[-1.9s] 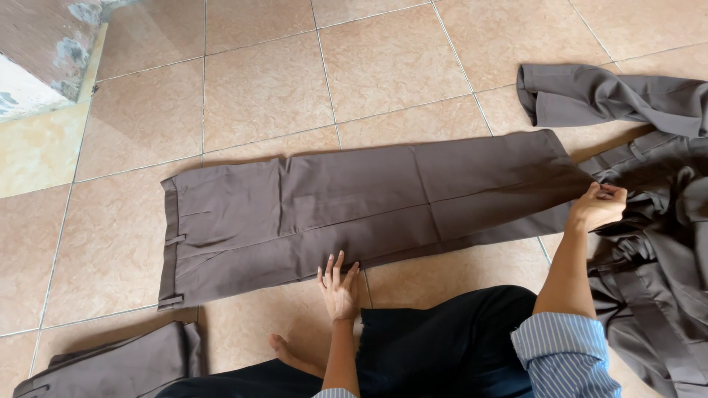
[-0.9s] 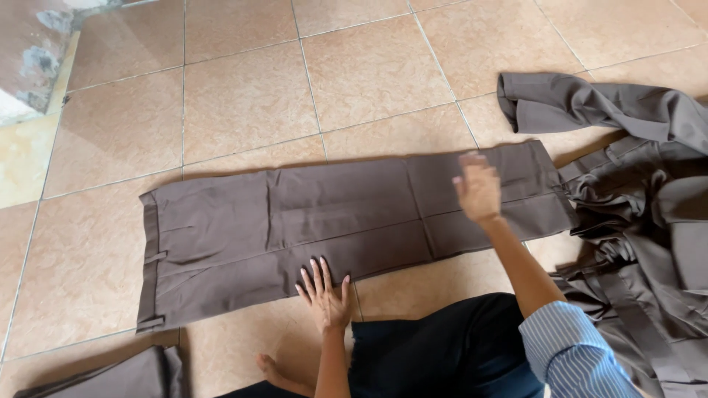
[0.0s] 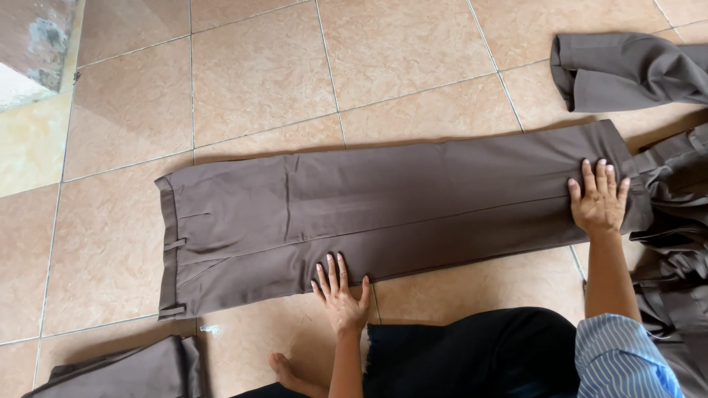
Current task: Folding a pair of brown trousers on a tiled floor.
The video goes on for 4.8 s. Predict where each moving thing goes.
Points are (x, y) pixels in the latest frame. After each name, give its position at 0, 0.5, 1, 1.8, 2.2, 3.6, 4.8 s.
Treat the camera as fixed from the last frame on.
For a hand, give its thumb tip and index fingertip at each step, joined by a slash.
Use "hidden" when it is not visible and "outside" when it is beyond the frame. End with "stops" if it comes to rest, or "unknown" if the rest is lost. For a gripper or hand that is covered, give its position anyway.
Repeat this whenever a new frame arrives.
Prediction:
brown trousers: (389, 216) (389, 216) (389, 216) (389, 216) (389, 216) (389, 216) (350, 272)
left hand: (367, 278)/(338, 256) (366, 277)/(337, 255) (370, 275)/(337, 256) (374, 277)/(346, 257) (338, 270)/(322, 253) (231, 255)/(200, 239) (186, 272)/(190, 262)
right hand: (569, 180)/(588, 161) (533, 212)/(546, 188) (547, 187)/(563, 160) (346, 265)/(340, 245) (345, 265)/(338, 243) (348, 262)/(341, 240) (200, 297)/(188, 271)

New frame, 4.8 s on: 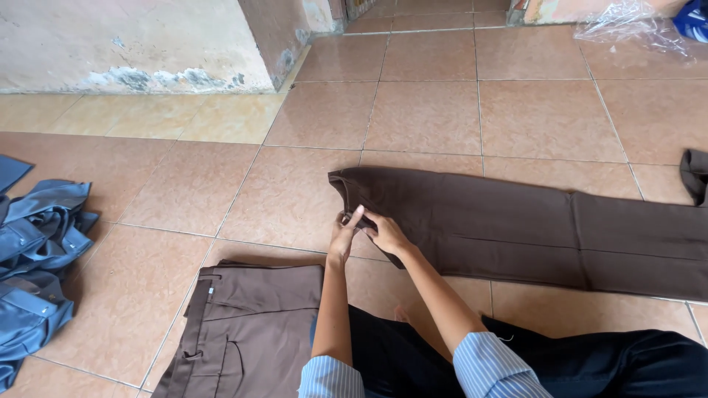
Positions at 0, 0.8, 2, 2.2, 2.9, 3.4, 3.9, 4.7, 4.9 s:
brown trousers: (511, 230) (507, 229) (496, 217) stops
left hand: (364, 208)/(356, 208) (350, 207)/(345, 212) (419, 243)/(390, 231) (425, 245)/(398, 230) (426, 245)/(399, 230) (427, 244)/(401, 229) (425, 244)/(399, 228) (416, 243)/(391, 229) (414, 244)/(390, 229)
right hand: (364, 230)/(361, 210) (366, 239)/(357, 221) (516, 230)/(531, 215) (499, 205)/(510, 194) (411, 214)/(403, 198) (421, 181)/(428, 164) (447, 199)/(442, 186) (527, 204)/(533, 187) (519, 215)/(523, 195)

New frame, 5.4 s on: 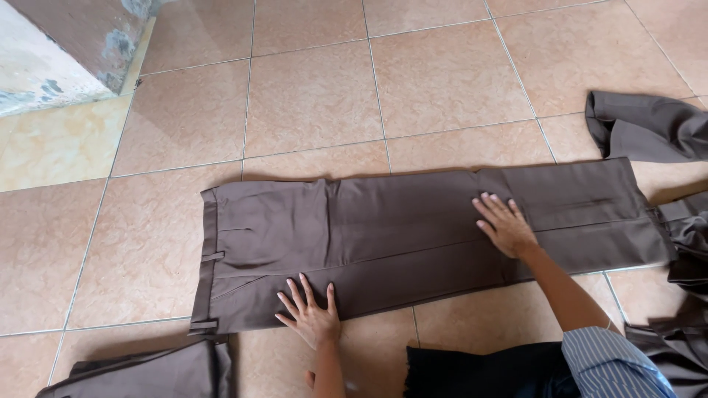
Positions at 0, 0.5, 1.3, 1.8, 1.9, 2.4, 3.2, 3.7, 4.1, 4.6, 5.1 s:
brown trousers: (418, 238) (418, 238) (412, 243) (410, 243) (413, 243) (407, 242) (414, 246) (414, 246) (406, 248) (409, 249) (443, 260)
left hand: (332, 288)/(300, 276) (330, 288)/(299, 276) (329, 289)/(298, 278) (327, 290)/(296, 279) (327, 290)/(297, 279) (327, 291)/(296, 280) (326, 293)/(297, 282) (327, 292)/(298, 280) (324, 293)/(294, 282) (412, 266)/(406, 241) (500, 268)/(501, 252)
right hand: (482, 225)/(481, 200) (507, 270)/(500, 242) (653, 251)/(684, 265) (673, 255)/(675, 247) (673, 246)/(700, 231) (652, 252)/(694, 278) (525, 251)/(525, 225) (611, 244)/(633, 227) (651, 259)/(683, 287) (638, 256)/(639, 271) (703, 256)/(698, 246)

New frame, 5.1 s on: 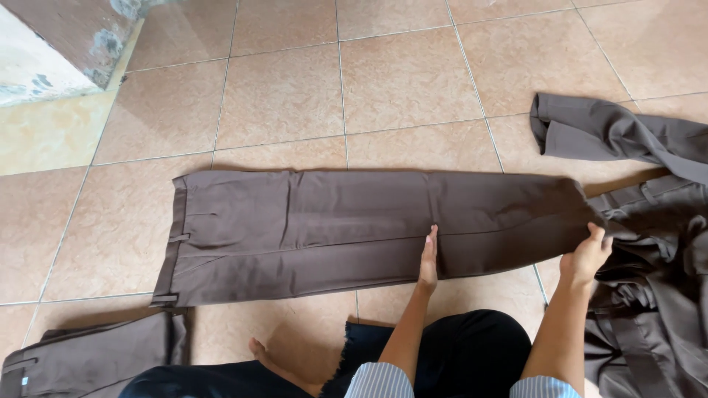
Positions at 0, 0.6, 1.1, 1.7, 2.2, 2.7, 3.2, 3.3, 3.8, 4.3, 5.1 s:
brown trousers: (378, 230) (324, 237) (307, 230) (312, 227) (308, 228) (347, 233) (344, 243) (343, 240) (342, 232) (335, 238) (339, 244)
left hand: (428, 238)/(436, 227) (385, 178)/(411, 174) (361, 209)/(354, 205) (313, 204)/(307, 199) (327, 237)/(312, 214) (381, 259)/(360, 237) (413, 195)/(401, 181) (391, 194)/(378, 180) (300, 197)/(295, 184) (277, 238)/(266, 233) (286, 236)/(277, 233)
right hand: (596, 228)/(595, 220) (440, 206)/(440, 186) (355, 267)/(344, 256) (412, 230)/(423, 213) (413, 227)/(442, 219) (475, 202)/(479, 199) (401, 217)/(402, 200) (391, 217)/(386, 203) (372, 227)/(380, 211) (368, 233)/(375, 213) (383, 221)/(398, 212)

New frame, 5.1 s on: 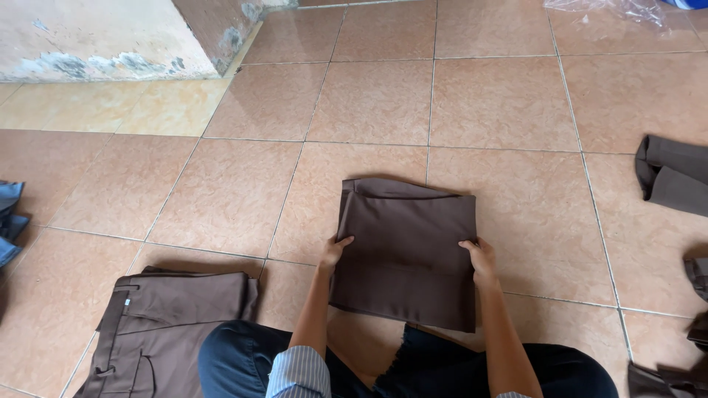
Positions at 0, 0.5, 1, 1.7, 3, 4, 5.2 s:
brown trousers: (405, 253) (429, 217) (421, 249) (420, 254) (420, 263) (394, 258) (109, 332)
left hand: (358, 235)/(348, 231) (355, 213)/(349, 193) (364, 246)/(356, 245) (413, 261)/(413, 238) (361, 251)/(345, 243) (339, 233)/(341, 234) (33, 329)/(32, 342)
right hand: (455, 238)/(471, 233) (509, 227)/(511, 223) (479, 252)/(494, 254) (414, 255)/(410, 234) (479, 263)/(495, 263) (444, 258)/(457, 250) (163, 323)/(168, 311)

